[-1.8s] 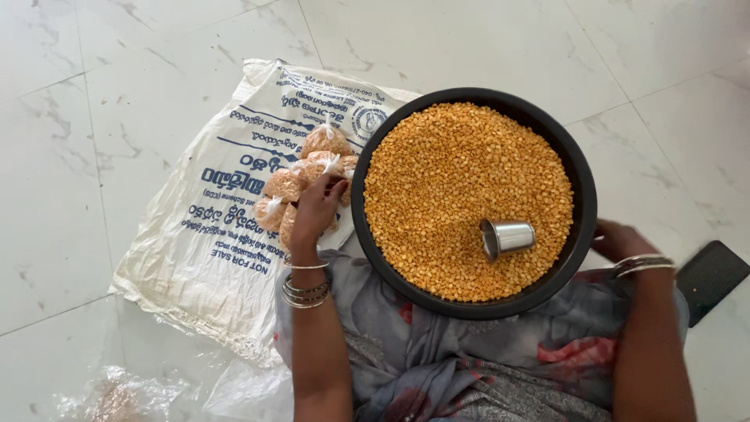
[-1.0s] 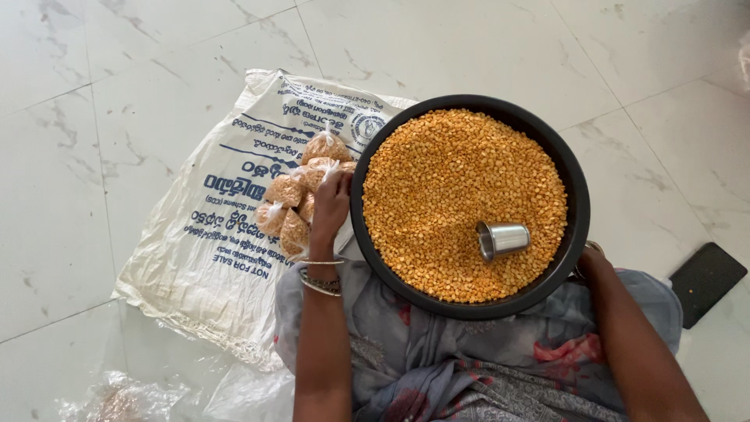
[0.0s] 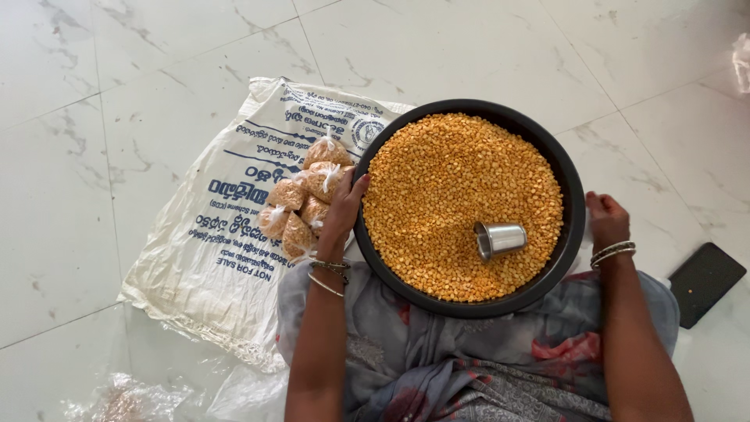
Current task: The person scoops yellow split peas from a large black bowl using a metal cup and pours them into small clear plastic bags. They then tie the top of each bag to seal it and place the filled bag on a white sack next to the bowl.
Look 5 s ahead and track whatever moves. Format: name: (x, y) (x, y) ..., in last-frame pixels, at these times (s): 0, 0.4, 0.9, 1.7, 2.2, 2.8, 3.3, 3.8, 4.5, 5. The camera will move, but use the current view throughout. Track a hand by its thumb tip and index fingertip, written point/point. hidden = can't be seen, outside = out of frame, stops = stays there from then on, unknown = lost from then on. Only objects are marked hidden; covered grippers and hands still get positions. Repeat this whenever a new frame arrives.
small clear plastic bag: hidden (607, 207) (614, 209) (659, 216) (478, 164) (477, 183) (457, 187) (460, 176) stops
left hand: (366, 175)/(368, 172) (365, 183)/(364, 176) (360, 210)/(362, 206) (365, 218)/(339, 198) (473, 205)/(463, 193) (424, 199)/(428, 179) (420, 197)/(412, 186) (428, 194)/(424, 183) stops
right hand: (585, 180)/(579, 193) (637, 181)/(616, 180) (635, 185)/(621, 186) (663, 194)/(656, 189) (506, 143)/(510, 146) (559, 143)/(532, 166) (473, 177)/(477, 167) (512, 215)/(526, 202) (588, 391)/(545, 344) (537, 353)/(516, 325)

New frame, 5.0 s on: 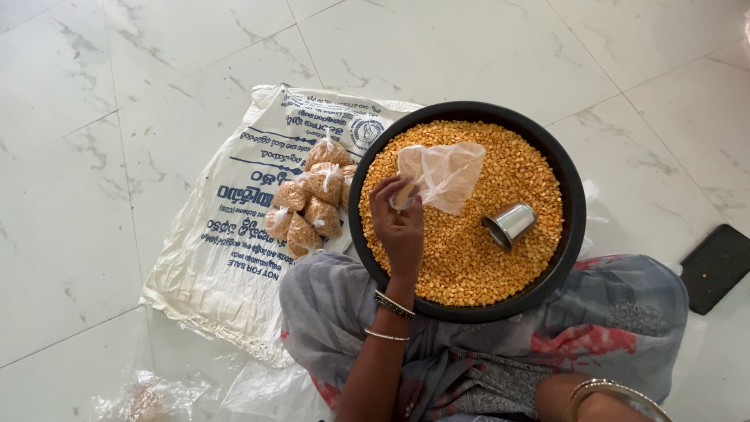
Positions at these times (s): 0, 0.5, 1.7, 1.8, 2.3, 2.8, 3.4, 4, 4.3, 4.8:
small clear plastic bag: (442, 175) (433, 169) (420, 163) (420, 164) (429, 190) (422, 189) stops
left hand: (418, 194)/(406, 180) (411, 199)/(393, 183) (392, 197)/(390, 193) (393, 195)/(392, 190) (395, 197)/(404, 200) (381, 196)/(396, 189) (384, 198)/(401, 187) (385, 198)/(399, 191) (384, 199)/(400, 192) (383, 198)/(402, 184)
right hand: (507, 347)/(489, 319) (418, 207)/(433, 200) (433, 187)/(432, 177) (437, 183)/(435, 173) (455, 171)/(446, 172) (567, 133)/(570, 134) (544, 191)/(544, 180) (536, 220)/(539, 214) (545, 227)/(546, 220) (595, 178)/(602, 166)

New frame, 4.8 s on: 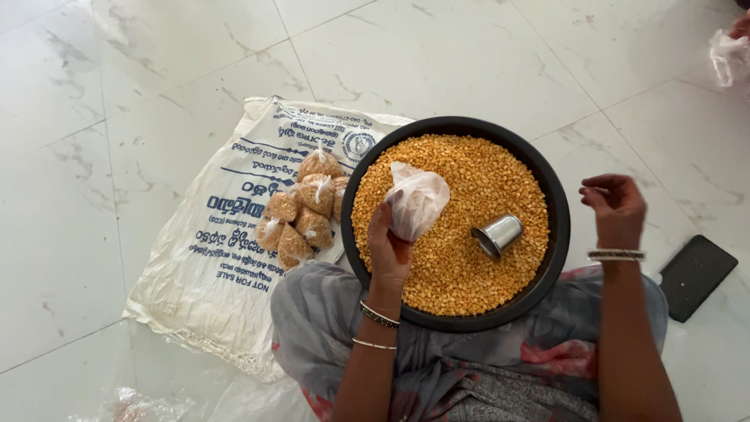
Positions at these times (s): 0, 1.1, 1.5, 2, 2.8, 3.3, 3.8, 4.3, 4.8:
small metal cup: (497, 236) (458, 247) (459, 235) (469, 228) (471, 227) (476, 225) (472, 220) (506, 200) (483, 215)
small clear plastic bag: (416, 200) (414, 198) (414, 198) (419, 198) (443, 221) (447, 221) (446, 221) (452, 219) (420, 220)
left hand: (380, 206)/(398, 193) (381, 204)/(397, 188) (380, 205)/(395, 188) (393, 204)/(405, 198) (431, 212)/(445, 211) (427, 210)/(442, 210) (426, 211)/(439, 206) (424, 210)/(436, 206) (386, 214)/(394, 197)
right hand: (582, 192)/(589, 181) (454, 250)/(458, 236) (457, 250)/(472, 235) (468, 256)/(487, 204) (469, 253)/(468, 203) (469, 250)/(471, 199) (472, 247)/(484, 204) (502, 215)/(527, 186) (476, 222)/(484, 188)

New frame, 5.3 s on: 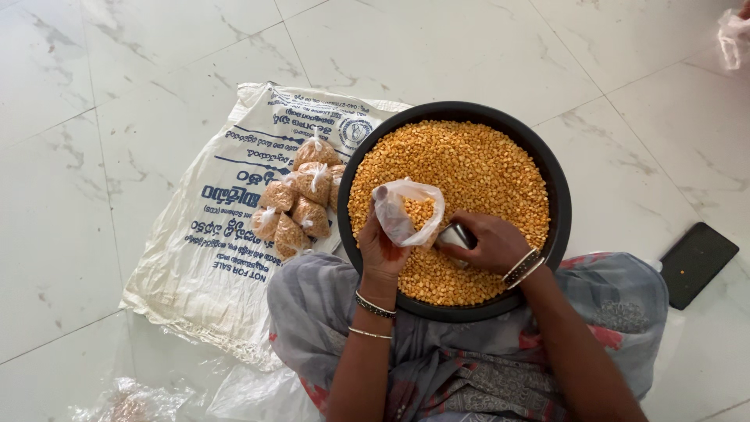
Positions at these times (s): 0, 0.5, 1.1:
small metal cup: (455, 238) (467, 202) (471, 190)
left hand: (371, 209)/(379, 192) (380, 208)/(386, 188) (387, 204)/(396, 186)
right hand: (442, 249)/(449, 225) (459, 211)/(482, 194) (476, 210)/(487, 198)

